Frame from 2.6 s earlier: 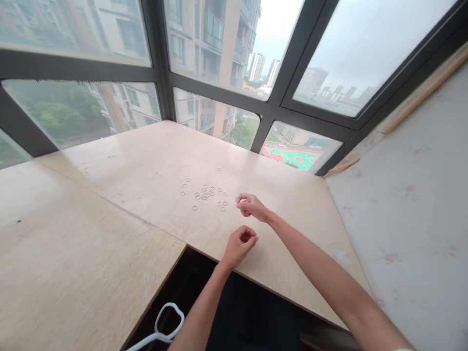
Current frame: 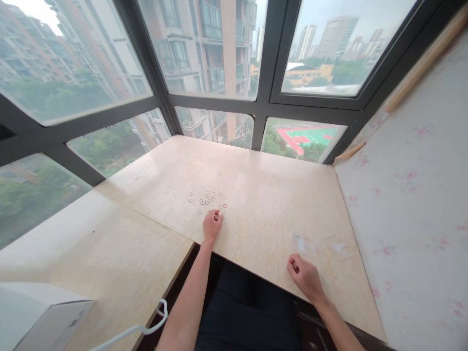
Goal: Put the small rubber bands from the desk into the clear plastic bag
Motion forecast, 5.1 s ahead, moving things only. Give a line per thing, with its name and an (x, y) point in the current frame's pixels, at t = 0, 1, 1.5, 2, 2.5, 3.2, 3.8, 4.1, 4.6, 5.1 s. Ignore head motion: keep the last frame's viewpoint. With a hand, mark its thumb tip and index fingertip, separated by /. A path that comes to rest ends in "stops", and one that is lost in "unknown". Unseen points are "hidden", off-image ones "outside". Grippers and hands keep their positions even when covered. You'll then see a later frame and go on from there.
small green rubber band: (222, 212) (223, 213) (215, 211) (229, 219) (261, 236) (271, 244) (271, 247) (275, 257) (300, 244) (302, 240)
left hand: (220, 217)/(219, 214) (221, 215)/(224, 216) (215, 211)/(216, 213) (227, 216)/(224, 220) (259, 236)/(256, 239) (273, 244)/(268, 250) (261, 247)/(257, 254) (249, 267)/(246, 263) (251, 273)/(251, 248) (248, 278)/(251, 264)
right hand: (291, 264)/(290, 269) (292, 260)/(291, 266) (292, 261)/(290, 265) (292, 262)/(291, 265) (273, 253)/(270, 248) (276, 249)/(272, 242) (274, 246)/(272, 248) (277, 257)/(276, 259) (303, 246)/(300, 247) (305, 242)/(301, 240)

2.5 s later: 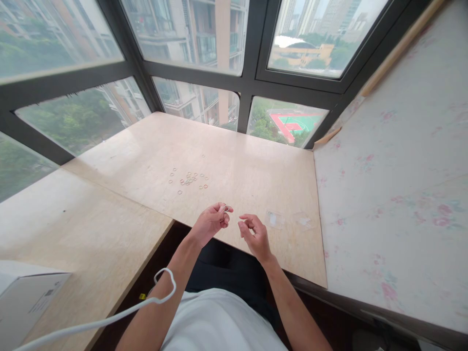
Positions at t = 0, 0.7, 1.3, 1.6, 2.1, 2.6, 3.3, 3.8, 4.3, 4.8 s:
small green rubber band: (230, 209) (238, 216) (240, 218) (244, 227) (269, 216) (272, 214) hidden hidden hidden hidden
small green rubber band: (202, 175) (202, 175) (202, 175) (202, 175) (202, 175) (202, 175) (202, 175) (202, 175) (202, 175) (217, 177)
left hand: (228, 209)/(226, 212) (240, 215)/(236, 221) (230, 218)/(227, 224) (219, 236)/(218, 233) (223, 242)/(225, 221) (221, 246)/(226, 235) (197, 193)/(199, 195) (200, 178)/(201, 174) (201, 176)/(202, 178) (215, 174)/(213, 179)
right hand: (241, 223)/(240, 219) (243, 219)/(240, 214) (243, 217)/(242, 219) (246, 227)/(245, 230) (271, 218)/(269, 220) (274, 215)/(272, 214) (253, 231)/(254, 230) stops

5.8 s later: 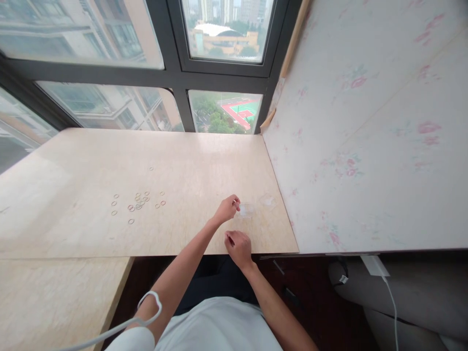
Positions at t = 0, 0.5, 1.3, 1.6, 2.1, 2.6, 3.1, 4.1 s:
small green rubber band: hidden hidden hidden hidden (142, 206) (139, 207) (185, 197) (236, 208)
left hand: (238, 205)/(239, 205) (208, 209)/(209, 209) (182, 232)/(183, 232) (183, 232)/(184, 232) (181, 233)/(184, 234) (181, 233)/(183, 232) (181, 231)/(182, 232) (181, 228)/(181, 230)
right hand: (228, 235)/(224, 237) (228, 236)/(224, 238) (179, 213)/(180, 214) (149, 210)/(147, 210) (136, 210)/(139, 204) (133, 210)/(140, 211) (186, 200)/(187, 201) (242, 204)/(243, 204)

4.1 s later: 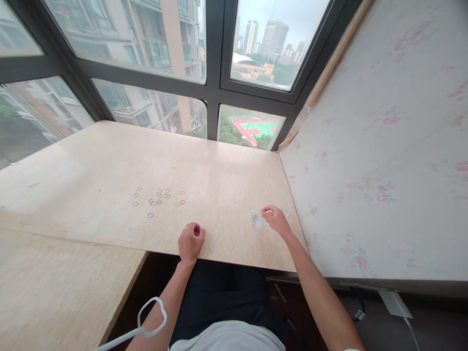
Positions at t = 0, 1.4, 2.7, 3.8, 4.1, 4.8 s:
right hand: (262, 213)/(263, 214) (244, 251)/(241, 250) (241, 247)/(239, 244) stops

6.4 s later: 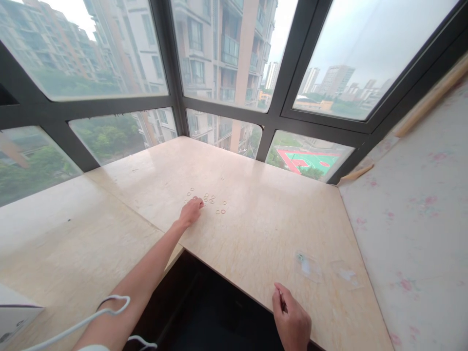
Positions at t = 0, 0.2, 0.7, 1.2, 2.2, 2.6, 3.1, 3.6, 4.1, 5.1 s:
small green rubber band: (203, 205) (207, 206) (204, 201) (232, 198) (305, 251) hidden hidden hidden hidden hidden
left hand: (201, 206)/(204, 208) (204, 207)/(207, 207) (202, 204)/(203, 207) (232, 197)/(230, 201) (300, 247)/(303, 253) (280, 235)/(280, 238) (250, 229)/(252, 230) (246, 226)/(246, 225) stops
right hand: (278, 291)/(275, 286) (278, 291)/(275, 286) (278, 291)/(274, 286) (279, 291)/(273, 285) (281, 292)/(273, 286) (283, 290)/(275, 282) (274, 271)/(268, 271) (229, 183)/(229, 180) (219, 181)/(220, 179) (222, 190)/(223, 188)

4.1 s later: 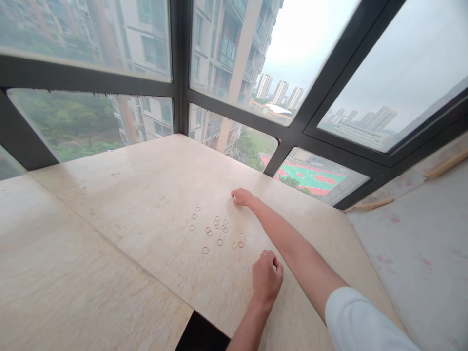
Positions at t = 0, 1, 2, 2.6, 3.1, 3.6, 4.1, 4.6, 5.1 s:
small pale rubber band: (233, 197) (237, 208) (319, 248) (364, 315) hidden hidden hidden hidden hidden
left hand: (273, 265)/(275, 268) (273, 264)/(275, 266) (273, 260)/(275, 265) (274, 259)/(274, 265) (273, 259)/(275, 264) (274, 260)/(274, 264) (273, 260)/(273, 265) (273, 263)/(272, 269) (278, 271)/(275, 278)
right hand: (231, 199)/(231, 196) (237, 213)/(236, 209) (326, 259)/(321, 253) (374, 323)/(368, 321) (374, 320)/(369, 318) outside outside outside outside

